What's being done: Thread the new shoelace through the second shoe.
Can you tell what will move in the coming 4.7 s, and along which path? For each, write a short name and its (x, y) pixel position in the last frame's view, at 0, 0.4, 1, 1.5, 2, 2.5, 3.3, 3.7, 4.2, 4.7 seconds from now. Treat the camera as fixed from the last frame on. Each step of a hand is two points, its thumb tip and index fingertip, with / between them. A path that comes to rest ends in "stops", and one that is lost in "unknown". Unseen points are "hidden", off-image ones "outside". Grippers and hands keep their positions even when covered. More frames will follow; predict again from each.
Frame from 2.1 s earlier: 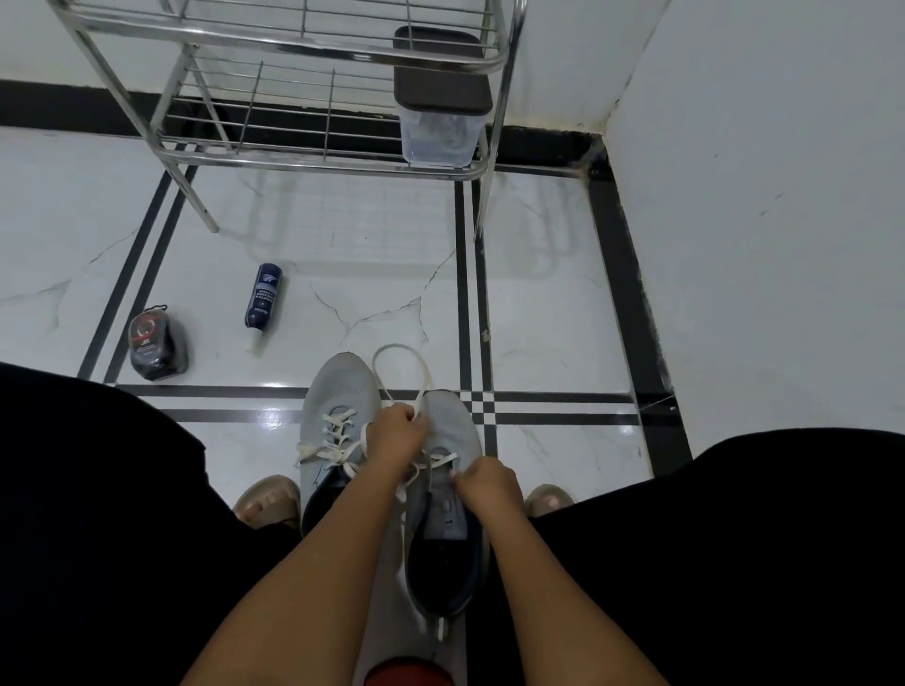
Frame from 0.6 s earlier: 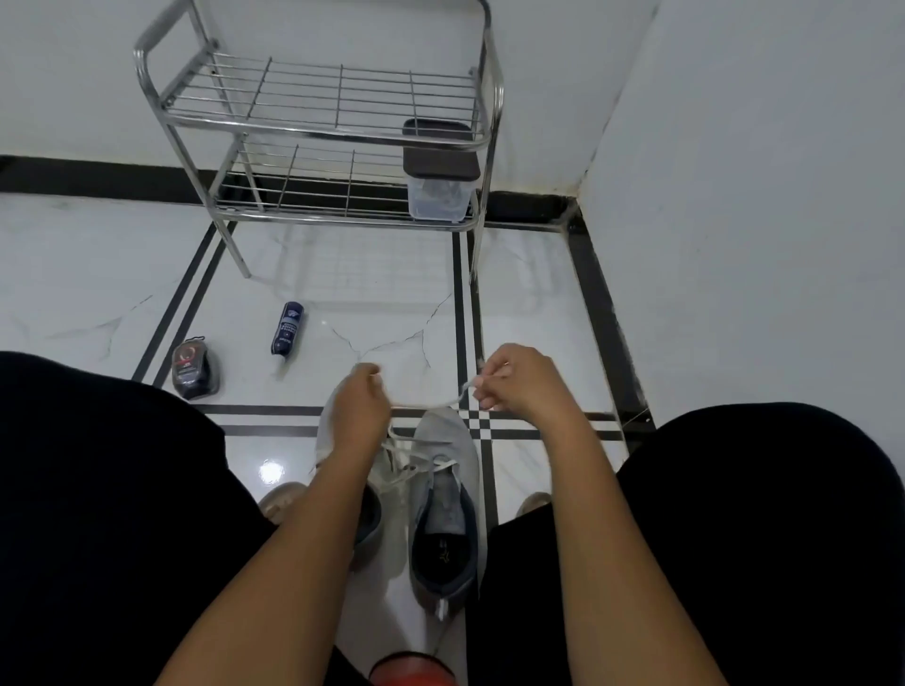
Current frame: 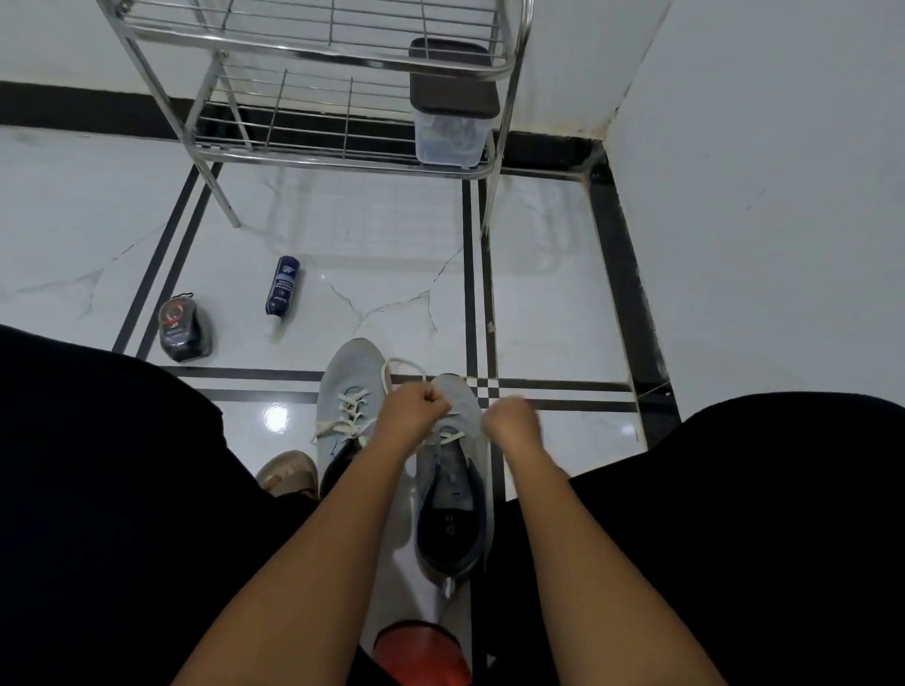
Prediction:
white shoelace: (399, 371) (418, 403) (421, 403) (428, 402) (449, 432) (460, 444) (439, 435) (442, 435) (428, 429) (434, 429)
left hand: (447, 402)/(444, 411) (445, 441)/(449, 448) (451, 443)/(452, 450) (461, 440)/(453, 429) (442, 445)/(418, 439) (429, 443)/(412, 437) (400, 404)/(404, 381) (394, 412)/(394, 419) (313, 368)/(309, 376) (408, 430)/(428, 417)
right hand: (488, 420)/(486, 421) (471, 461)/(466, 457) (468, 460)/(470, 451) (472, 444)/(473, 446) (554, 344)/(556, 347) (570, 426)/(587, 422) (476, 441)/(482, 450) (476, 441)/(484, 450) (476, 443)/(481, 450) (447, 416)/(450, 434)

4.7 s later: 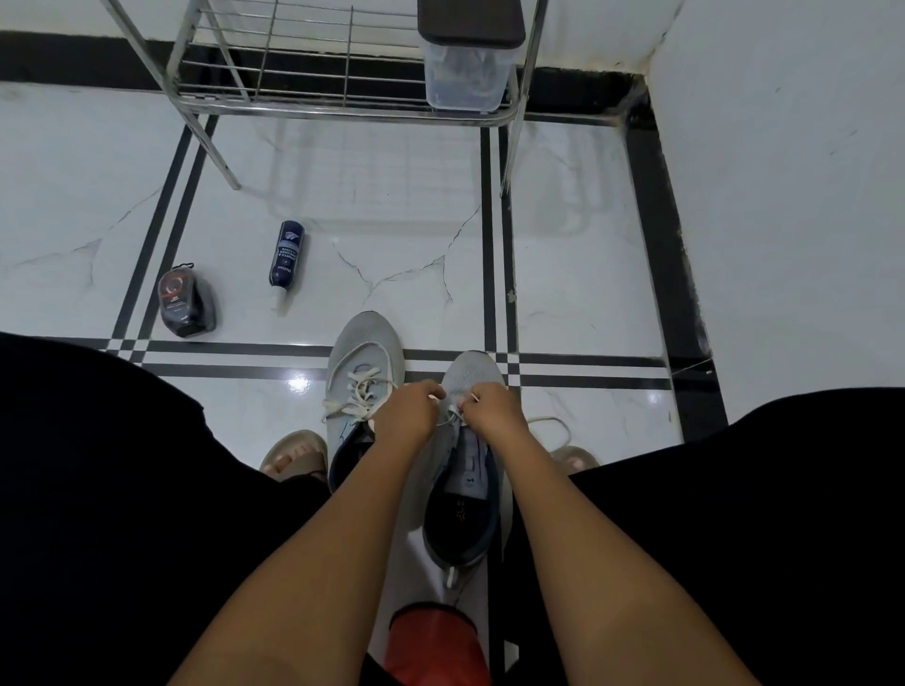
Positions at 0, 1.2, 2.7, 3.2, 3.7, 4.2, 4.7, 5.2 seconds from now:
white shoelace: (450, 410) (443, 410) (460, 426) (463, 426) (459, 429) (446, 436) (463, 430) (455, 431)
left hand: (422, 412)/(443, 397) (307, 276)/(303, 269) (437, 428)/(434, 431) (435, 426)/(427, 425) (437, 447)/(440, 451) (436, 444)/(441, 440) (438, 437)/(439, 437) (349, 323)/(358, 338)
right hand: (464, 397)/(466, 416) (457, 423)/(459, 422) (486, 430)/(484, 433) (495, 433)/(503, 432) (492, 403)/(481, 403) (458, 437)/(452, 449) (479, 441)/(500, 421) (503, 452)/(510, 442)

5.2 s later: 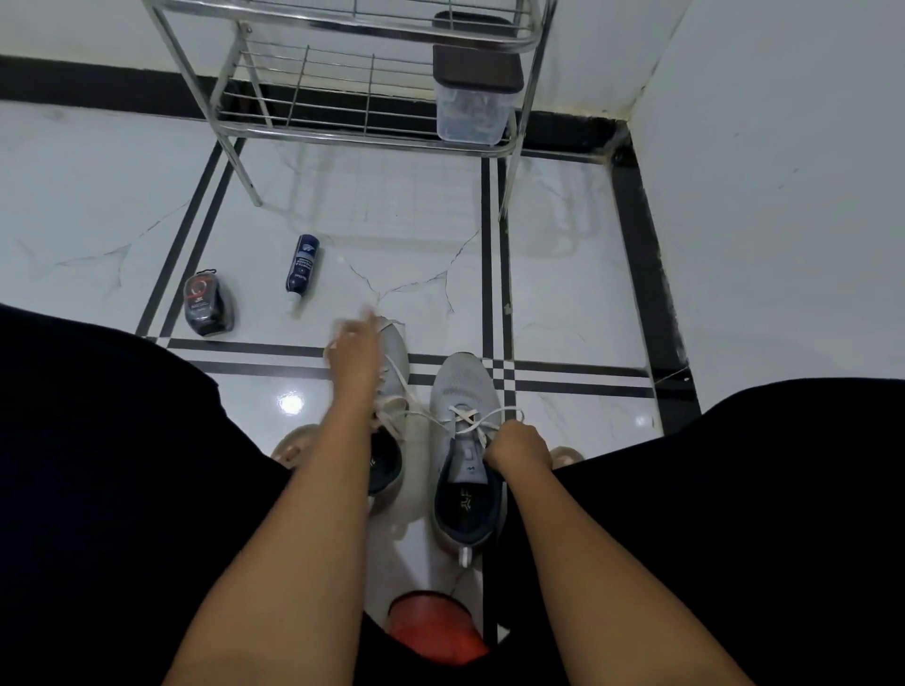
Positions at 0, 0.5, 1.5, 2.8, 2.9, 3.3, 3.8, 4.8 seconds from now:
white shoelace: (455, 421) (450, 421) (448, 405) (445, 363) (446, 361) (445, 378) (455, 399) (450, 392)
left hand: (363, 319)/(370, 334) (363, 366)/(379, 370) (428, 400)/(439, 401) (401, 395)/(387, 393) (385, 398)/(376, 403) (383, 351)/(383, 339) (462, 356)/(461, 361) (467, 419)/(467, 419)
right hand: (499, 445)/(505, 438) (498, 450)/(505, 444) (490, 444)/(495, 445) (572, 293)/(574, 295) (581, 292)/(583, 291) (513, 316)/(523, 315) (487, 353)/(485, 351) (475, 442)/(475, 443)

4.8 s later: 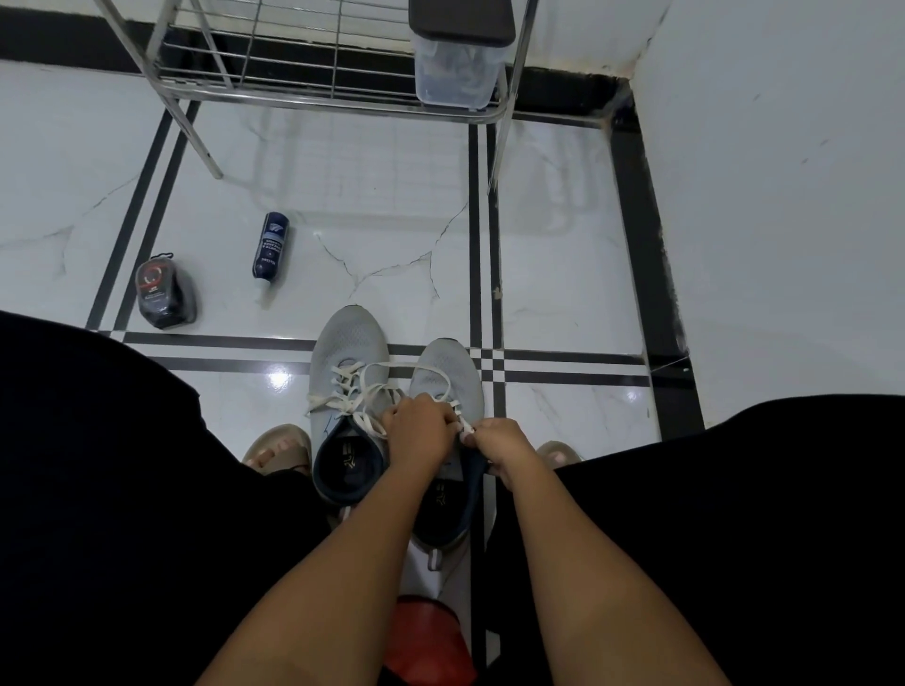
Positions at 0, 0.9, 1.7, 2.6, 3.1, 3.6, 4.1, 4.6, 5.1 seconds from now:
white shoelace: (436, 389) (434, 404) (444, 414) (430, 423) (428, 430) (443, 423) (429, 432) (428, 419) (444, 426)
left hand: (454, 418)/(454, 417) (430, 426)/(414, 422) (408, 418)/(401, 420) (405, 440)/(410, 435) (409, 442)/(410, 438) (418, 436)/(410, 442) (320, 356)/(323, 369) (351, 383)/(369, 380) (393, 422)/(392, 425)
right hand: (463, 442)/(463, 442) (468, 427)/(475, 438) (476, 428)/(477, 432) (436, 436)/(427, 445) (431, 437)/(436, 435) (446, 442)/(476, 423) (475, 460)/(483, 454) (471, 454)/(482, 451) (492, 453)/(500, 448)

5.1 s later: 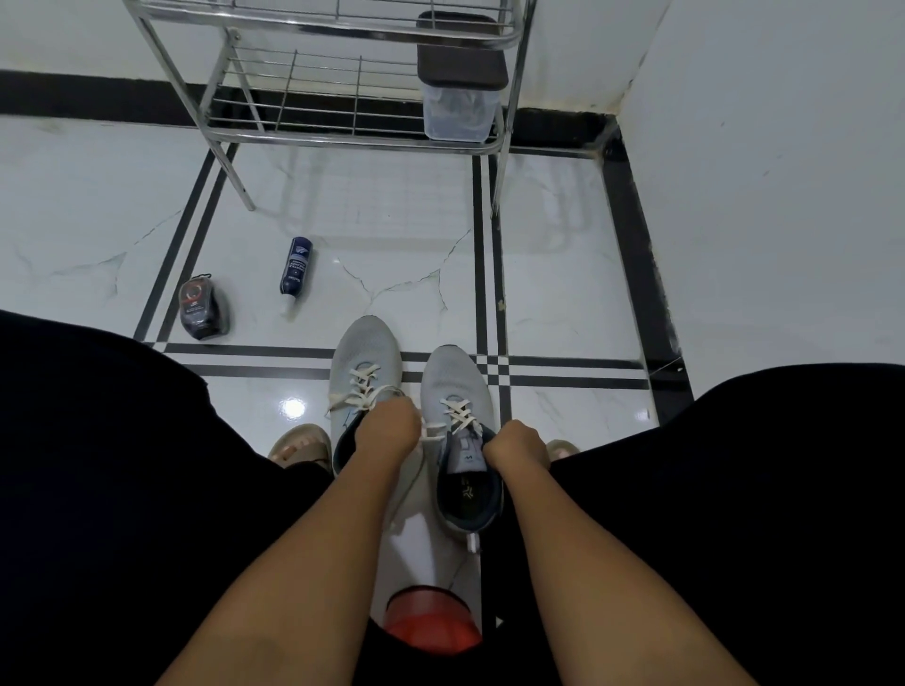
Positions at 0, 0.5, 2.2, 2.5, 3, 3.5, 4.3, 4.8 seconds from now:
white shoelace: (452, 420) (450, 414) (436, 391) (452, 401) stops
left hand: (405, 416)/(405, 420) (424, 411)/(408, 416) (358, 383)/(353, 391) (455, 357)/(465, 356) (451, 413)/(451, 428) (456, 419)/(450, 430) (458, 421)/(452, 439) (469, 420)/(465, 428)
right hand: (497, 445)/(506, 442) (492, 444)/(498, 441) (515, 360)/(519, 366) (490, 373)/(480, 368) (480, 441)/(476, 444) (488, 442)/(476, 437) (487, 442)/(476, 439) (482, 435)/(475, 432)

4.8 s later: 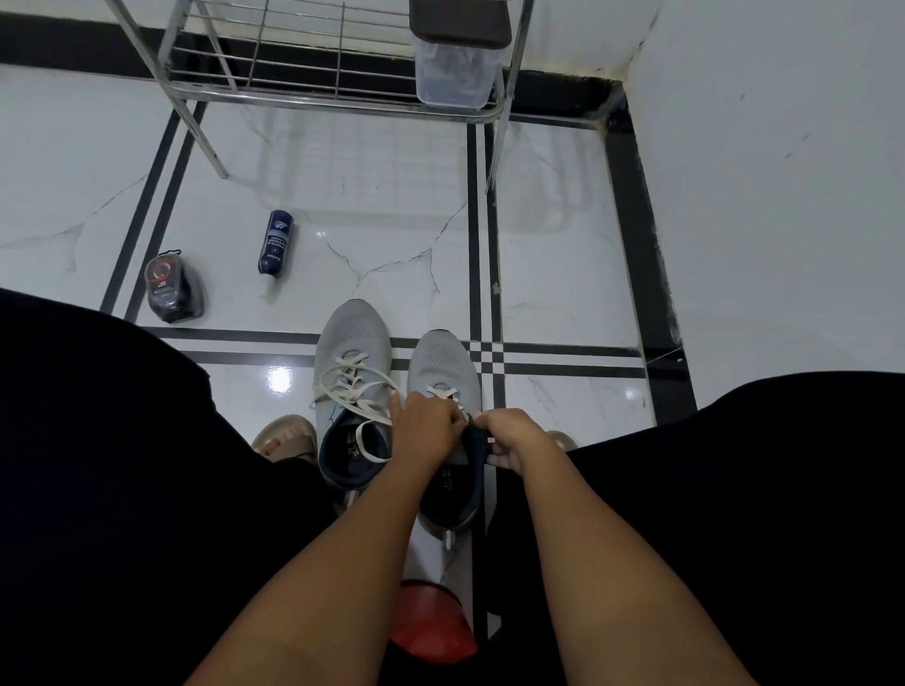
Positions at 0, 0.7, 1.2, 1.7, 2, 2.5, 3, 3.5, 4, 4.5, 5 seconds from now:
white shoelace: (447, 396) (456, 412) (444, 402) (438, 397) (440, 397) (442, 401) (436, 397) (436, 398) (440, 400) (431, 403) (440, 397)
left hand: (463, 414)/(459, 422) (430, 421)/(408, 423) (417, 418)/(400, 420) (406, 411)/(398, 416) (404, 411)/(394, 413) (417, 426)/(402, 419) (404, 427)/(403, 427) (409, 425)/(408, 426) (413, 422)/(413, 422) (307, 365)/(320, 362) (411, 416)/(408, 420)
right hand: (476, 429)/(468, 426) (694, 302)/(689, 297) (521, 420)/(521, 417) (476, 413)/(474, 417) (491, 418)/(484, 415) (496, 337)/(479, 321) (441, 419)/(432, 422) (443, 417)/(440, 423) (455, 412)/(466, 399) (481, 447)/(481, 439) (473, 425)/(474, 421)

